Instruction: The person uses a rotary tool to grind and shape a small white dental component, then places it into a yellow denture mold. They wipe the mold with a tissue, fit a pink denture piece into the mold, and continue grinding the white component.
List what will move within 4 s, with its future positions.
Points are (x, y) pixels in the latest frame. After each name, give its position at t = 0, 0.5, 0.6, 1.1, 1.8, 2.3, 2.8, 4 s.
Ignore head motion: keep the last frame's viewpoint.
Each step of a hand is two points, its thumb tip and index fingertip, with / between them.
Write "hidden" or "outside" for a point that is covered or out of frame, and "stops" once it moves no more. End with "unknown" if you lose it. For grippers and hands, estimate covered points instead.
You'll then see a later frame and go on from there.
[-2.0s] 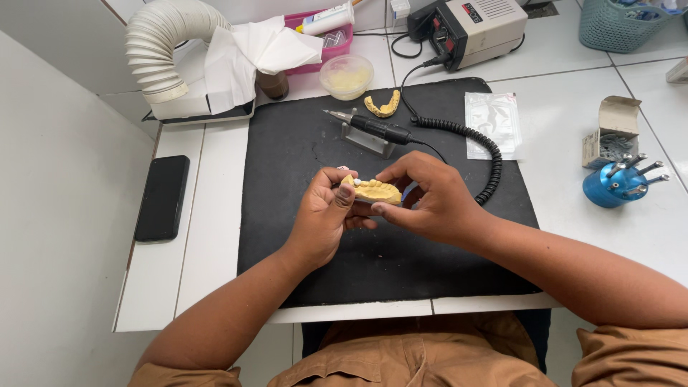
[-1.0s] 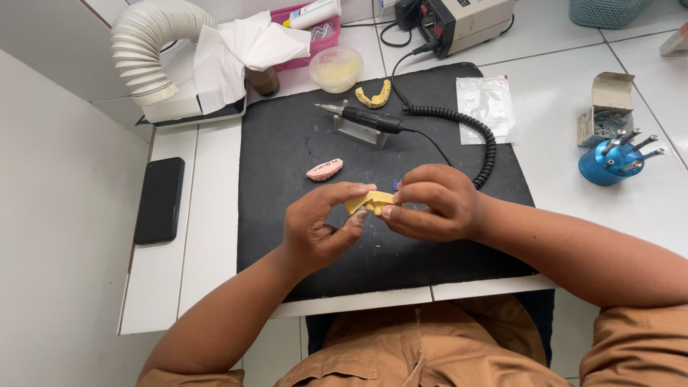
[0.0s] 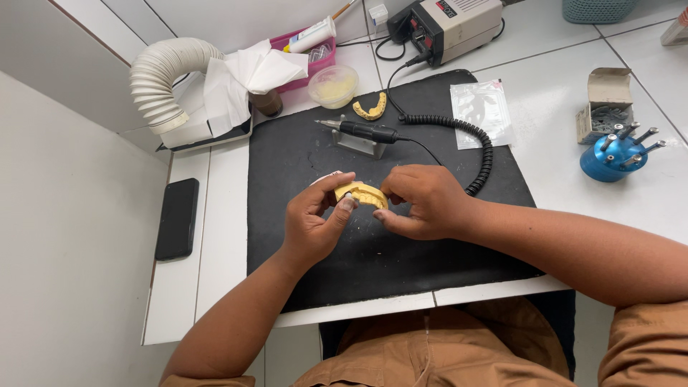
yellow partial dental cast with white tooth: (363, 193) (361, 193) (359, 192) (358, 215) (355, 226) stops
white tissue: (249, 80) (249, 80) (249, 80) (249, 80) (249, 75) (243, 61) (236, 201) (215, 222)
left hand: (350, 202)/(351, 178) (351, 203)/(352, 179) (349, 201)/(351, 177) (306, 163)/(303, 148) (247, 106)/(257, 85) (219, 68)/(228, 58) (221, 177)/(227, 160) (298, 121)/(249, 71)
right hand: (377, 216)/(386, 199) (377, 214)/(390, 211) (376, 199)/(385, 211) (373, 215)/(385, 218) (370, 228)/(383, 226) stops

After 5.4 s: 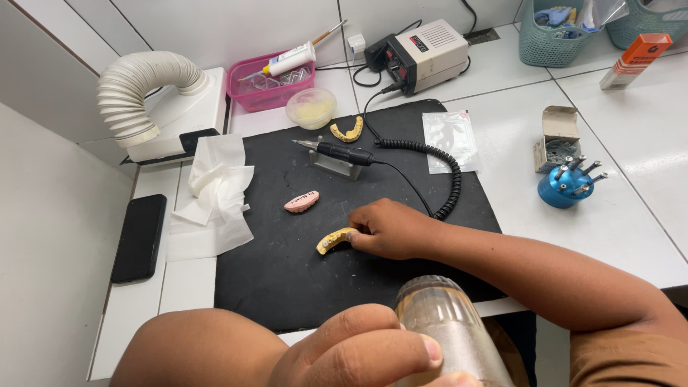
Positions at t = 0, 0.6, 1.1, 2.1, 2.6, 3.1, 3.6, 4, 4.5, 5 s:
white tissue: (215, 196) (215, 196) (215, 196) (215, 196) (212, 210) (224, 209) (202, 38) (223, 54) (222, 49) (250, 97)
drinking glass with brown drink: (449, 335) (435, 336) (295, 143) (245, 108) (242, 119) stops
left hand: (439, 366)/(456, 379) (442, 375)/(452, 381) (334, 172)/(278, 98) (264, 115)/(221, 85) (224, 194)/(189, 169) (225, 187)/(220, 174) (195, 48)/(200, 34) (200, 51)/(197, 32) (203, 59)/(202, 33) (241, 111)/(238, 76)

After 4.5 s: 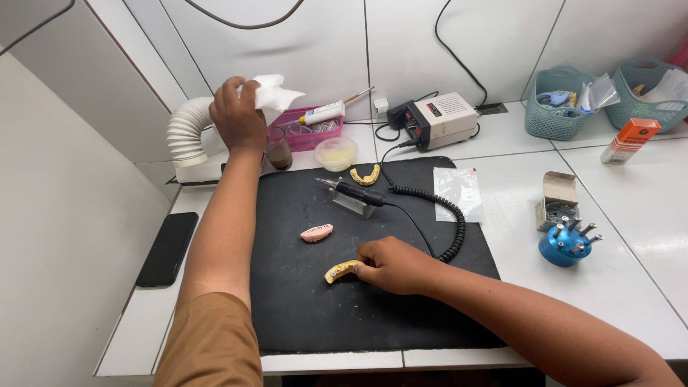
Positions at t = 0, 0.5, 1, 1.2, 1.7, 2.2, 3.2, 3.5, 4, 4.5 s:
yellow partial dental cast with white tooth: (344, 269) (341, 267) (340, 265) (342, 264) (339, 264) (346, 227) (342, 231) (334, 229) (294, 216) (325, 245)
pink denture piece: (317, 232) (317, 232) (317, 232) (317, 232) (317, 232) (317, 232) hidden hidden hidden (372, 199)
white tissue: (273, 99) (286, 138) (283, 144) (283, 146) (289, 140) (266, 149) stops
left hand: (252, 105)/(256, 86) (275, 149)/(277, 121) (272, 175)/(270, 130) (282, 181)/(276, 125) (301, 147)/(284, 117) (312, 192)/(308, 166) (329, 237)/(332, 218) (315, 227)/(329, 213) (280, 206)/(301, 192) (306, 229)/(326, 222)
right hand: (354, 270)/(366, 273) (353, 266)/(362, 267) (351, 265)/(362, 268) (352, 264)/(362, 267) (351, 262)/(361, 267) (362, 228)/(363, 238) (361, 236)/(361, 249) (361, 231)/(349, 248) (306, 247)/(309, 238) (374, 207)/(370, 196)

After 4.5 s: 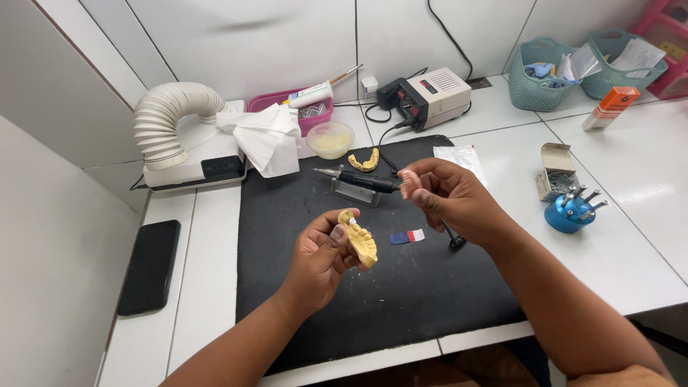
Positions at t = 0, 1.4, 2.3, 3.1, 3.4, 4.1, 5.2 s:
yellow partial dental cast with white tooth: (361, 240) (373, 233) (377, 236) (377, 237) (377, 239) (373, 255) (379, 241)
pink denture piece: (410, 184) (387, 222) (385, 224) (384, 226) (384, 227) (375, 239) (378, 225)
left hand: (340, 225)/(357, 214) (365, 234)/(367, 216) (368, 235)/(368, 219) (366, 232)/(368, 219) (365, 230)/(370, 219) (364, 231)/(384, 235) (374, 254)/(371, 220)
right hand: (412, 192)/(399, 180) (390, 241)/(382, 212) (394, 229)/(381, 212) (394, 227)/(380, 215) (394, 228)/(381, 216) (390, 265)/(365, 224) (392, 251)/(397, 230)

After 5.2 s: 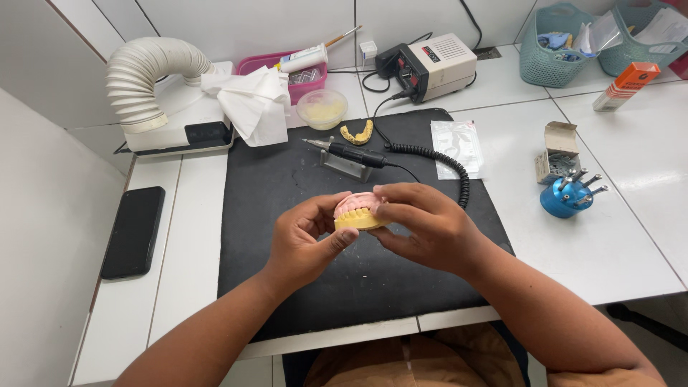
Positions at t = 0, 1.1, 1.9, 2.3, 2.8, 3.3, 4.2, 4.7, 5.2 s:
yellow partial dental cast with white tooth: (360, 221) (355, 229) (356, 233) (363, 247) (367, 252) (366, 260) (368, 271) stops
pink denture piece: (359, 204) (355, 212) (351, 218) (358, 232) (362, 238) (361, 247) (363, 257) (367, 255) (367, 254)
left hand: (355, 234)/(354, 198) (344, 210)/(363, 205) (360, 249)/(359, 202) (363, 259)/(367, 218) (364, 267)/(369, 224) (361, 278)/(342, 249) (367, 291)/(343, 261) stops
right hand: (373, 232)/(380, 211) (372, 241)/(368, 221) (373, 244)/(370, 201) (377, 259)/(370, 214) (379, 264)/(383, 232) (381, 275)/(378, 239) (381, 286)/(385, 257) (384, 285)/(381, 253) (384, 287)/(391, 257)

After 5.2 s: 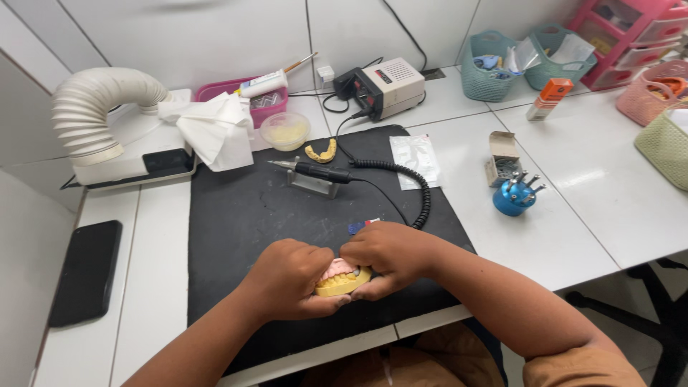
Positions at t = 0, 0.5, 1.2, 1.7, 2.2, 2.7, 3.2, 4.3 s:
yellow partial dental cast with white tooth: (343, 283) (348, 277) (333, 242) (340, 230) (345, 232) (346, 230) (345, 229) (355, 237)
pink denture piece: (339, 268) (343, 262) (320, 236) (325, 229) (328, 233) (330, 232) (329, 233) (307, 223)
left hand: (342, 303)/(318, 278) (348, 295)/(324, 269) (339, 255)/(308, 237) (321, 243)/(328, 213) (328, 248)/(335, 219) (330, 249)/(337, 220) (330, 250)/(337, 222) (291, 222)/(314, 210)
right hand: (357, 299)/(362, 269) (361, 292)/(355, 260) (348, 238)/(339, 234) (353, 233)/(341, 227) (353, 236)/(346, 229) (355, 234)/(347, 229) (354, 232)/(347, 229) (372, 219)/(346, 222)

